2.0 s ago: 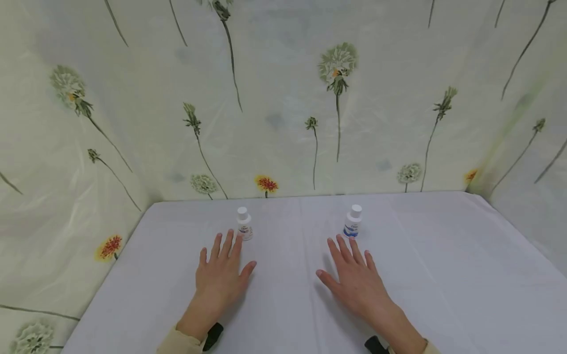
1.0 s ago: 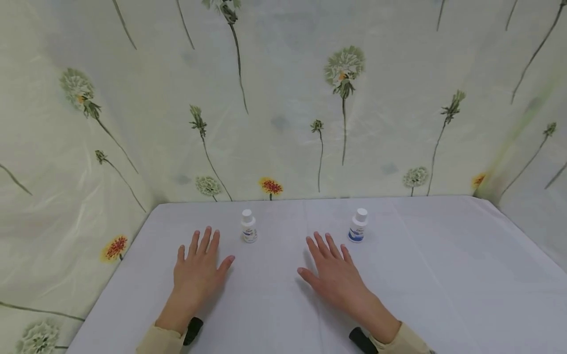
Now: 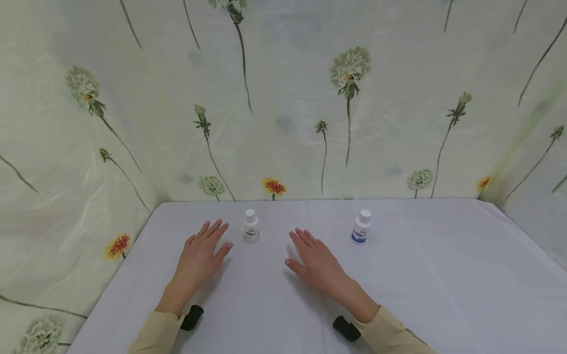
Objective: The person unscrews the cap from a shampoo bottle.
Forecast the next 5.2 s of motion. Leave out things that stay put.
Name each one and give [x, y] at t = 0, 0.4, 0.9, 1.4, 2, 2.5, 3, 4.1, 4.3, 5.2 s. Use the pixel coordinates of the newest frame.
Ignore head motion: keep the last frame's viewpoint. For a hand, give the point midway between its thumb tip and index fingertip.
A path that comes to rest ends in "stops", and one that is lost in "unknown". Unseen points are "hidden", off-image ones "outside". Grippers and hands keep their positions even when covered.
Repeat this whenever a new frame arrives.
left hand: [242, 233] [241, 233] [244, 229] [247, 226] [249, 222] [252, 218] [256, 216] [263, 214] stops
right hand: [300, 245] [295, 241] [291, 238] [287, 234] [279, 231] [275, 229] [270, 228] [262, 228] [262, 228] [264, 233]

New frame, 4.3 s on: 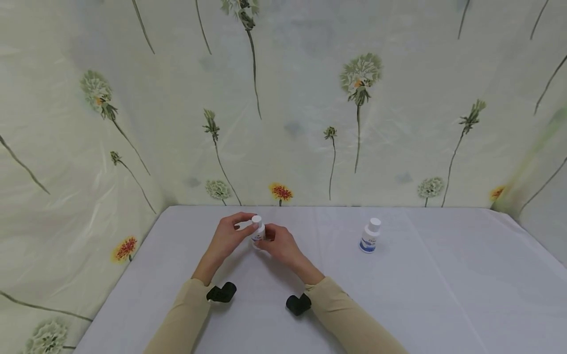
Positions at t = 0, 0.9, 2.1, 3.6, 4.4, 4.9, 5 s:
small white plastic bottle: [259, 235] [260, 240] [271, 241] [292, 249] [305, 255] [312, 260] [314, 261]
white screw cap: [257, 219] [258, 223] [270, 225] [291, 232] [304, 237] [312, 242] [313, 243]
left hand: [269, 219] [272, 222] [283, 225] [303, 231] [316, 237] [324, 242] [325, 244]
right hand: [268, 233] [270, 239] [280, 240] [299, 247] [311, 253] [318, 258] [320, 259]

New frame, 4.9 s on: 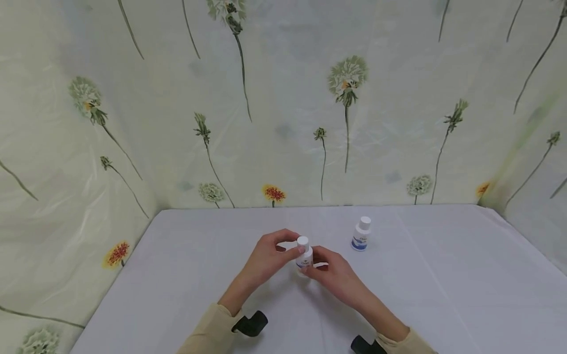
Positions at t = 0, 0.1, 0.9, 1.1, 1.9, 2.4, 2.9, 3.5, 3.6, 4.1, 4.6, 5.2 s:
small white plastic bottle: [304, 259] [306, 260] [316, 267] [318, 267] [319, 266] [319, 268] stops
white screw cap: [303, 241] [304, 242] [314, 250] [315, 250] [315, 250] [314, 252] [311, 252] [308, 256] stops
left hand: [315, 241] [316, 243] [325, 249] [327, 250] [329, 246] [328, 249] [325, 248] [321, 252] stops
right hand: [310, 257] [312, 257] [322, 264] [323, 263] [324, 263] [324, 265] [326, 264] stops

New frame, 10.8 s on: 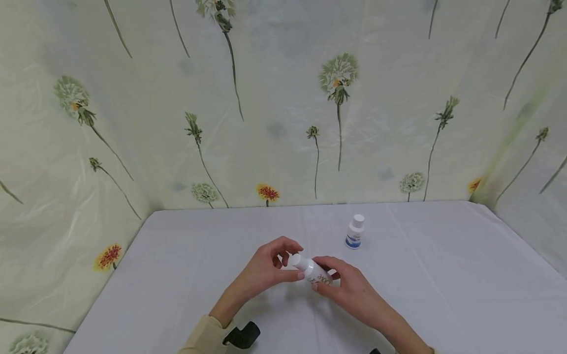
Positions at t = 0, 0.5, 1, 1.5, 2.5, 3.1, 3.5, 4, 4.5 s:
small white plastic bottle: [315, 272] [316, 272] [314, 273] [315, 272] [318, 268] [319, 265] [318, 266] [319, 264] [322, 259]
left hand: [314, 259] [313, 260] [312, 261] [311, 260] [308, 254] [307, 250] [306, 254] stops
right hand: [319, 270] [320, 269] [319, 270] [320, 271] [324, 265] [323, 263] [323, 264] [324, 261] [326, 256]

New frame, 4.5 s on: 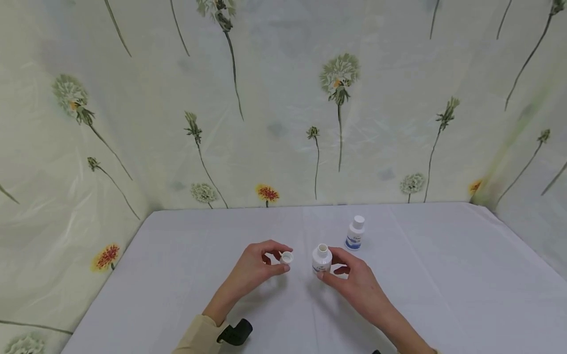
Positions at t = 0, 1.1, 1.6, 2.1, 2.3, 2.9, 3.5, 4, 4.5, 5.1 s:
small white plastic bottle: [322, 261] [314, 256] [302, 252] [289, 246] [286, 244] [275, 234] [266, 233] [261, 233] stops
white screw cap: [287, 258] [270, 249] [258, 247] [246, 245] [242, 243] [236, 240] [233, 238] [230, 239] stops
left hand: [302, 256] [285, 247] [272, 245] [260, 242] [257, 241] [251, 239] [247, 237] [244, 239] [243, 238] [236, 240]
right hand: [326, 258] [319, 254] [308, 251] [296, 244] [293, 242] [282, 233] [275, 231] [270, 231] [270, 231] [275, 232]

